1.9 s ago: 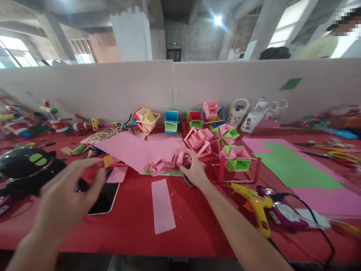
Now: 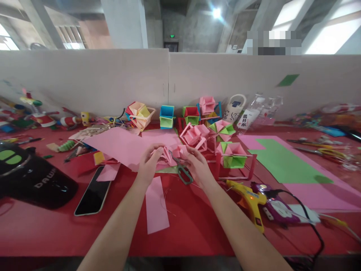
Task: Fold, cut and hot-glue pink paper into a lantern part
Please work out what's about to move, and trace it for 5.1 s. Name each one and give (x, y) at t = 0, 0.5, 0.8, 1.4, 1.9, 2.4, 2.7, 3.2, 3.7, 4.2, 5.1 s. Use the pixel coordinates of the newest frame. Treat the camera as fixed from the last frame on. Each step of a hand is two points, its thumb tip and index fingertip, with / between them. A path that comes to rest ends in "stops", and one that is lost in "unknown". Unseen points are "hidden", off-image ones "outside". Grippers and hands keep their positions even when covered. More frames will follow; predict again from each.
yellow hot glue gun: (249, 198) (249, 198) (249, 198) (249, 198) (249, 198) (249, 198) (249, 198) (249, 198) (249, 198) (245, 200) (230, 176)
folded pink paper piece: (164, 156) (169, 157) (170, 156) (172, 159) (173, 160) (171, 160) (170, 161) (170, 163) (172, 163) (171, 162) (165, 159)
folded pink paper piece: (180, 152) (183, 152) (181, 154) (184, 155) (184, 155) (182, 156) (182, 157) (186, 174) (191, 186) stops
left hand: (162, 148)/(165, 147) (169, 153)/(173, 149) (173, 157)/(174, 151) (170, 156)/(174, 158) (180, 164)/(179, 161) (179, 164)/(175, 160) (178, 167)/(174, 164) (178, 169)/(173, 167) (179, 171)/(175, 167) (179, 170)/(173, 165) (171, 166)/(165, 161)
right hand: (185, 152)/(186, 149) (184, 156)/(187, 144) (179, 160)/(183, 150) (190, 150)/(192, 145) (180, 155)/(183, 149) (179, 159)/(181, 149) (178, 163)/(180, 152) (182, 185)/(178, 163) (258, 215)/(266, 219) (246, 212)/(251, 216) (219, 179)/(217, 182)

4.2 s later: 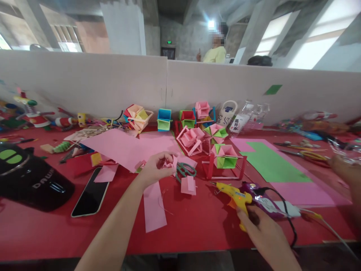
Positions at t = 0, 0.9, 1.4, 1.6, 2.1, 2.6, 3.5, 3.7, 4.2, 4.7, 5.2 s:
yellow hot glue gun: (237, 198) (222, 173) (192, 155) (191, 163) (194, 161) (196, 159) (196, 164) stops
folded pink paper piece: (170, 163) (164, 159) (158, 154) (161, 155) (163, 158) (163, 158) (165, 158) stops
left hand: (177, 170)/(171, 166) (170, 166)/(164, 162) (164, 160)/(158, 142) (166, 162)/(160, 143) (167, 165)/(163, 145) (168, 165)/(163, 146) (171, 166)/(166, 145) (171, 166)/(166, 145) (170, 167)/(166, 145) (171, 167)/(166, 145) (170, 168)/(164, 143)
right hand: (238, 209)/(242, 213) (214, 177)/(211, 180) (181, 162)/(182, 162) (181, 171)/(183, 170) (185, 171)/(186, 169) (187, 168)/(188, 169) (187, 172)/(191, 175) (189, 173)/(188, 173) stops

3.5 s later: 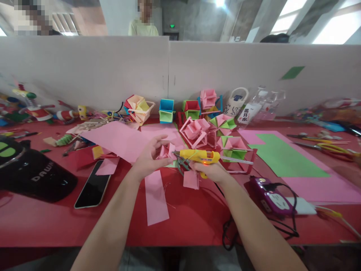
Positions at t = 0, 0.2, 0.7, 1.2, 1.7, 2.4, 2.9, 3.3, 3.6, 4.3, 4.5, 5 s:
yellow hot glue gun: (201, 157) (201, 157) (201, 157) (202, 157) (202, 156) (203, 155) (198, 157) (193, 180) (192, 215) (173, 212) stops
folded pink paper piece: (167, 151) (167, 151) (168, 151) (168, 151) (168, 152) (168, 152) (161, 147) (158, 143) (159, 144) (158, 145) (159, 147) (163, 160)
left hand: (173, 160)/(167, 137) (173, 160)/(167, 138) (172, 160)/(168, 138) (173, 161)/(167, 137) (172, 162)/(165, 135) (173, 163)/(166, 135) (163, 155)/(156, 129) (157, 150)/(150, 126) (160, 152)/(153, 127) (157, 152)/(150, 126) (159, 155)/(155, 129) (168, 174)/(171, 147)
right hand: (191, 166)/(194, 169) (192, 166)/(192, 167) (192, 166)/(193, 168) (193, 167)/(196, 168) (194, 166)/(195, 167) (196, 164)/(192, 163) (191, 164)/(183, 158) (190, 193)/(186, 187) (190, 226)/(194, 224) (208, 228)/(200, 206) (201, 196)/(197, 177) (179, 189)/(181, 175)

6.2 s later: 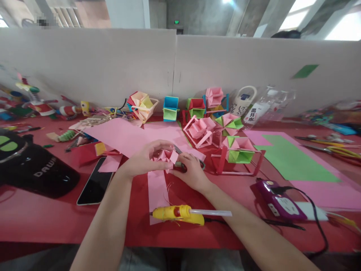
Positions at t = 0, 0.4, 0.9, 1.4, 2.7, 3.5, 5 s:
folded pink paper piece: (165, 157) (158, 158) (158, 160) (165, 163) (171, 151) (178, 159) (183, 163)
folded pink paper piece: hidden hidden hidden (189, 178) (198, 168) (193, 159) (190, 164)
left hand: (171, 166)/(174, 147) (160, 162)/(163, 147) (162, 169)/(166, 154) (171, 174)/(176, 156) (176, 161)/(175, 142) (182, 168)/(186, 151) (191, 175)/(193, 153)
right hand: (170, 171)/(175, 166) (170, 174)/(173, 165) (176, 167)/(176, 168) (189, 174)/(184, 169) (192, 167)/(194, 165) (192, 160)/(194, 155) (190, 163)/(186, 153)

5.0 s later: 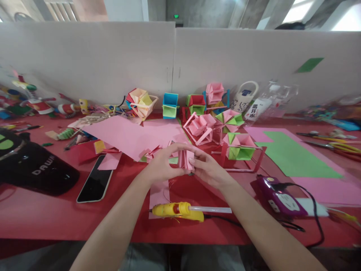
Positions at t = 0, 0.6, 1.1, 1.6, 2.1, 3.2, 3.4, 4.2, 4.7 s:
left hand: (191, 172)/(193, 150) (187, 165)/(185, 160) (184, 166)/(185, 164) (186, 166)/(181, 168) (193, 177)/(195, 150) (167, 153)/(167, 159) (176, 148)/(177, 150) (180, 148)/(179, 156) (191, 176)/(194, 149)
right hand: (189, 159)/(185, 150) (188, 159)/(190, 158) (187, 160)/(185, 154) (185, 159)/(184, 161) (191, 155)/(194, 153) stops

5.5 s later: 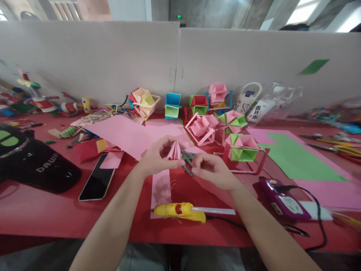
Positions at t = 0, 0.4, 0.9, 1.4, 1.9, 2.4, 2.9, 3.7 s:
yellow hot glue gun: (180, 211) (176, 213) (211, 162) (209, 165) (208, 166) (209, 165) (211, 163) (183, 197)
folded pink paper piece: (173, 151) (164, 148) (164, 152) (169, 156) (170, 156) (169, 158) (169, 159) (148, 136)
folded pink paper piece: (177, 151) (169, 148) (169, 152) (174, 157) (174, 157) (174, 158) (173, 160) (154, 135)
left hand: (185, 165)/(182, 146) (173, 159)/(173, 141) (171, 165)/(173, 146) (176, 170)/(179, 152) (177, 172)/(179, 152) (175, 173)/(178, 152) (175, 175)/(177, 154) (153, 143)/(152, 128)
right hand: (193, 172)/(197, 173) (192, 235)/(185, 217) (199, 171)/(199, 173) (197, 175)/(197, 175) (196, 175)/(191, 171) (196, 174)/(193, 170) (198, 172)/(200, 172) (186, 221)/(183, 205)

